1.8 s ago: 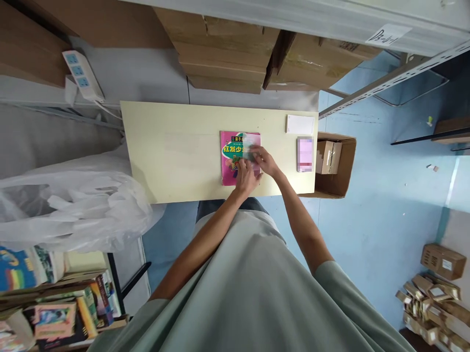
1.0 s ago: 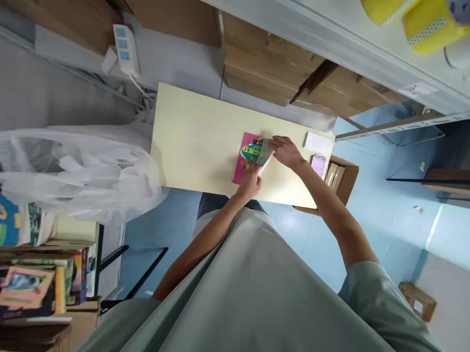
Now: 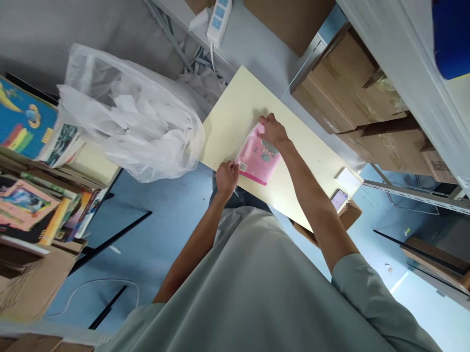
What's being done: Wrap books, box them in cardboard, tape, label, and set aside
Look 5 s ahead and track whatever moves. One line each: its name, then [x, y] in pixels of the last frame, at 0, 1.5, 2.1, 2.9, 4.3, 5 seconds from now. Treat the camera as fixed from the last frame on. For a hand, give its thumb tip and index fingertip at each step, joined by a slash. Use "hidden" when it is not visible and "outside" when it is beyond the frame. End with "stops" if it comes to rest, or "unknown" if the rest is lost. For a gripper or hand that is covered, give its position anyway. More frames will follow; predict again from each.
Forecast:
pink book in translucent wrap: [258, 156] [244, 116] [250, 114] stops
cardboard box with white labels: hidden hidden [1, 253] [1, 253] [9, 253] outside
left hand: [238, 165]/[237, 169] [221, 108]/[226, 108] [204, 162]/[209, 157] [90, 261]/[107, 245] outside outside
right hand: [255, 133]/[258, 122] [260, 135]/[260, 127] [256, 169]/[250, 168] [202, 235]/[206, 227] [34, 255]/[41, 245] outside

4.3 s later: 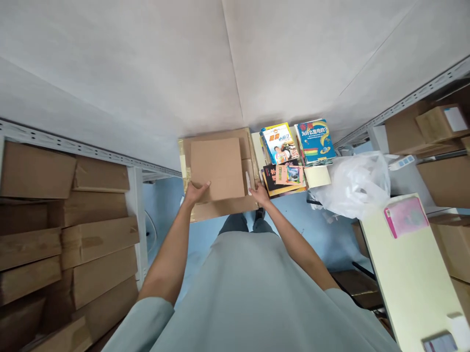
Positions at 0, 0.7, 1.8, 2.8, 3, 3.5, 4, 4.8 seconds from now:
cardboard box with white labels: [248, 180] [240, 175] [364, 270] outside outside outside outside outside
plain flattened cardboard box: [217, 169] [205, 170] [206, 188] hidden hidden hidden hidden hidden
left hand: [211, 182]/[201, 180] [192, 182]/[191, 183] [284, 194]/[276, 160] outside outside outside outside outside
right hand: [249, 188]/[251, 186] [243, 177]/[249, 184] [411, 342]/[401, 335] outside outside outside outside outside

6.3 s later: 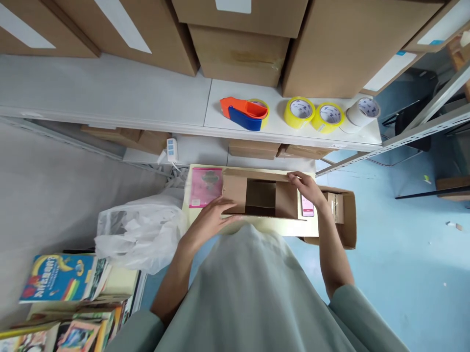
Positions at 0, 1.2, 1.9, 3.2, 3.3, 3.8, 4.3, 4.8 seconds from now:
cardboard box with white labels: [261, 197] [262, 195] [262, 197] [274, 193] [274, 193] [274, 193] [274, 193] [278, 192]
orange and blue tape dispenser: [245, 113] [245, 113] [245, 113] [234, 125] [230, 144] [224, 193] [226, 207] [228, 201]
left hand: [240, 215]/[237, 206] [235, 196]/[233, 186] [231, 195]/[230, 188] [178, 170]/[189, 164] [173, 171]/[183, 162] [164, 191]/[180, 174] [178, 198]/[196, 200] [199, 193]/[210, 197]
right hand: [288, 175]/[285, 177] [292, 193]/[295, 184] [291, 196]/[291, 188] [225, 135]/[245, 121] [222, 154]/[241, 135] [213, 209]/[230, 188] [217, 223]/[230, 194] [210, 208]/[243, 209]

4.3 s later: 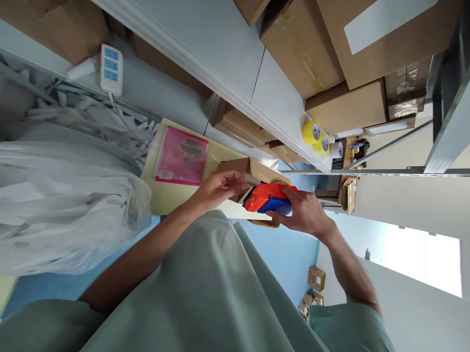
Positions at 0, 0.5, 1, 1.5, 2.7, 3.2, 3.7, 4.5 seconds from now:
cardboard box with white labels: [248, 178] [253, 183] [255, 182] [258, 185] [255, 187] [245, 188] stops
orange and blue tape dispenser: [270, 198] [288, 196] [272, 181] [273, 182] [269, 192] [266, 192] [288, 198] [291, 201]
left hand: [253, 186]/[245, 186] [237, 177]/[231, 181] [237, 174]/[232, 182] [247, 186]/[238, 170] [247, 191]/[247, 177] [242, 180]/[237, 180] [243, 178]/[238, 178] [232, 180]/[228, 182]
right hand: [266, 211]/[274, 188] [278, 200]/[298, 205] [262, 182]/[286, 188] [264, 183]/[287, 189] [261, 195]/[271, 190] [265, 193]/[265, 189] [288, 199]/[288, 199] [291, 202]/[292, 202]

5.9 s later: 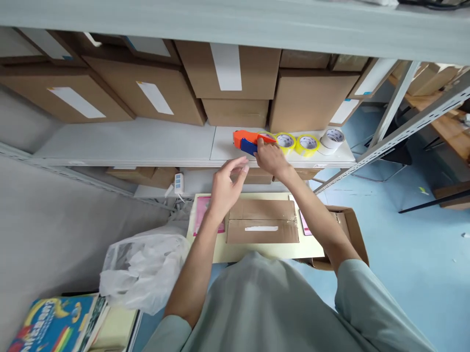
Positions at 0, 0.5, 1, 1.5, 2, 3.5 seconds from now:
cardboard box with white labels: [262, 221] [262, 221] [269, 219] [267, 220] [259, 205] [261, 215]
left hand: [250, 164]/[249, 156] [226, 204]/[224, 198] [247, 220]/[242, 222] [237, 218]/[239, 221] [228, 237]/[230, 235] [225, 218]/[224, 219]
right hand: [258, 151]/[259, 141] [268, 165]/[267, 155] [286, 220]/[307, 213] [296, 220]/[308, 236] [289, 235]/[289, 235] [298, 221]/[295, 224]

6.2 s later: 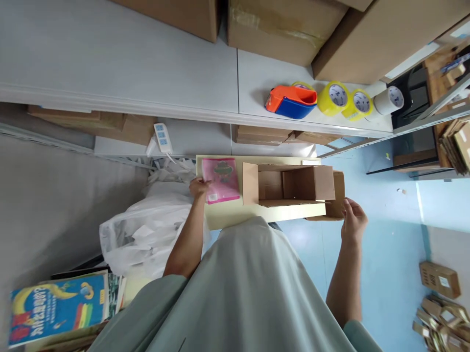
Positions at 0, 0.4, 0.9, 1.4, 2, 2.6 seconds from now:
pink book in translucent wrap: [220, 180] [221, 163] [317, 168] [306, 185] [291, 187] [287, 184]
left hand: [211, 181]/[206, 181] [212, 170]/[207, 166] [299, 173]/[298, 171] [297, 185]/[299, 183] [283, 193]/[287, 183] [267, 204]/[247, 184]
right hand: [345, 200]/[344, 201] [342, 185]/[340, 184] [319, 195]/[316, 187] [319, 198]/[318, 187] [319, 198]/[319, 187] [315, 178]/[318, 165]

